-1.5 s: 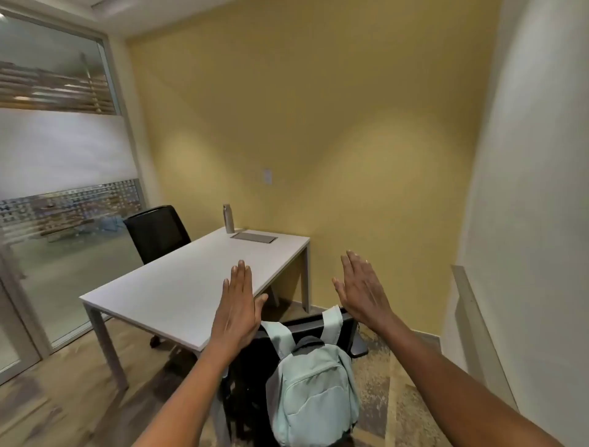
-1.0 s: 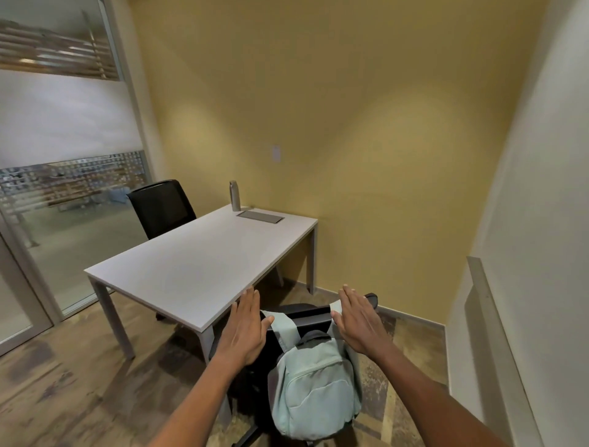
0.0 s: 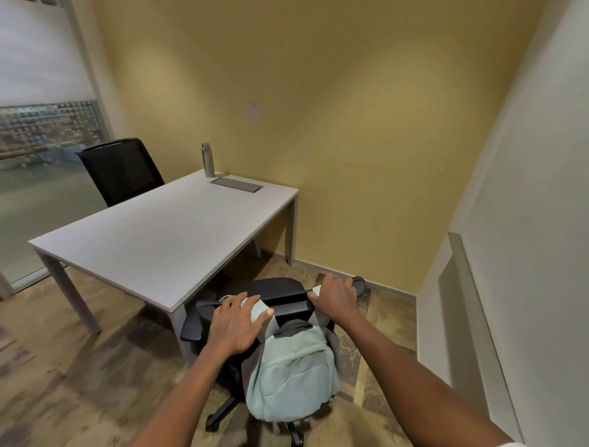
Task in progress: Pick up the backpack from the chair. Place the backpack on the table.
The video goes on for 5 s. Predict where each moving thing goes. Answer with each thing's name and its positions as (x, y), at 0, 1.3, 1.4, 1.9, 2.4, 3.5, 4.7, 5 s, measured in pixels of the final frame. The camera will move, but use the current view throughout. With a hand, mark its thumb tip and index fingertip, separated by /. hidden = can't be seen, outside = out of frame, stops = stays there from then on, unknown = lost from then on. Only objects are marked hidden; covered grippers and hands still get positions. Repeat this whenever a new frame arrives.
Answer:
mint green backpack: (292, 371) (299, 374) (295, 379) (277, 402) (274, 390) (235, 415) (408, 384) (451, 341)
left hand: (268, 309)/(258, 295) (274, 317)/(258, 294) (273, 316)/(259, 296) (273, 318)/(264, 305) (269, 319)/(260, 305) (169, 321)/(166, 325) (398, 299)/(387, 305) (446, 253)/(436, 262)
right hand: (311, 292)/(330, 285) (365, 288)/(378, 286) (363, 294)/(368, 296) (326, 310)/(338, 324) (293, 353)/(293, 348) (238, 353)/(243, 353) (426, 302)/(413, 287) (514, 279)/(512, 228)

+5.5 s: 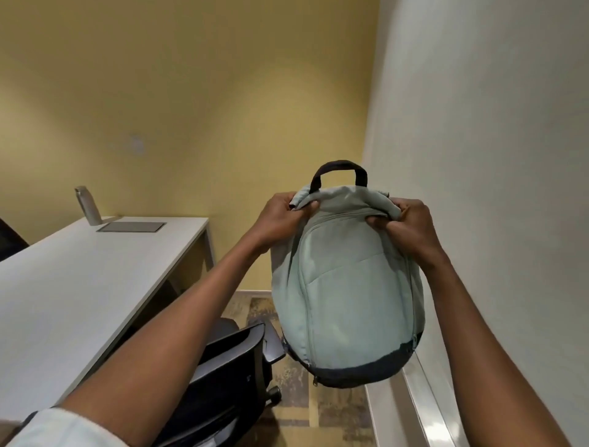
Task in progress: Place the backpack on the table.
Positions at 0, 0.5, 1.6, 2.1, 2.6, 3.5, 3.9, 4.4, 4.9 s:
mint green backpack: (348, 286) (327, 249) (298, 202) (268, 193) (244, 183) (189, 184) (178, 186) (180, 193) (180, 194)
left hand: (315, 201)/(314, 210) (295, 216)/(280, 189) (259, 156)/(261, 159) (240, 150)/(243, 150) (216, 149)/(216, 150) (165, 154)/(164, 154) (158, 157)/(157, 157) (160, 164)/(154, 165) (173, 174)/(163, 167)
right hand: (370, 219)/(370, 212) (338, 186)/(343, 191) (304, 157)/(303, 155) (278, 154)/(277, 153) (247, 152)/(253, 152) (196, 160)/(203, 158) (184, 164)/(190, 162) (185, 165)/(186, 165) (184, 176)/(181, 167)

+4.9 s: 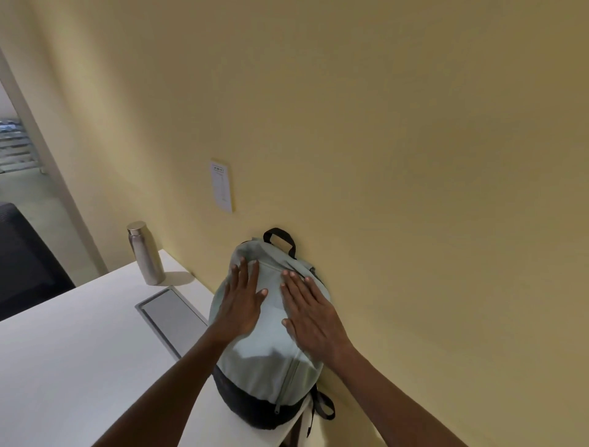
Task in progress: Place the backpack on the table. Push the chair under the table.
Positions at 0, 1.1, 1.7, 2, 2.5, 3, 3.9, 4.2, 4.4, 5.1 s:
left hand: (265, 289)/(250, 260) (295, 374)/(269, 332) outside outside unknown
right hand: (285, 318)/(288, 282) (375, 387)/(385, 332) outside outside unknown

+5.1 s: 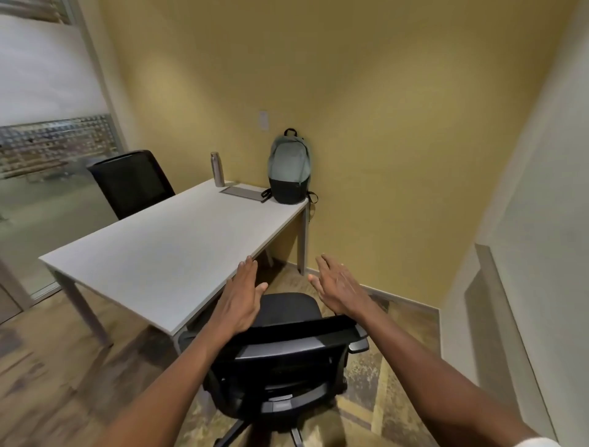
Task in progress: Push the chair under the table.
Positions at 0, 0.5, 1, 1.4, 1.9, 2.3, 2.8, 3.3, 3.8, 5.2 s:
black office chair: (281, 364) (278, 378) (280, 365) (282, 331) (293, 297) (304, 272) (300, 252) (303, 237) (299, 229) (283, 225)
left hand: (263, 282)/(253, 259) (258, 358)/(244, 316) (260, 347)/(247, 314) (275, 309)/(258, 286) (296, 273)/(275, 261) (305, 249)/(288, 239) (304, 228)/(287, 220) (304, 212)/(286, 210) (299, 206)/(280, 204) (271, 202)/(259, 196)
right hand: (310, 276)/(319, 257) (293, 346)/(302, 314) (293, 339)/(301, 307) (304, 300)/(309, 278) (316, 265)/(318, 250) (324, 239)/(337, 225) (322, 219)/(331, 208) (317, 207)/(323, 195) (308, 200)/(311, 189) (303, 193)/(311, 183)

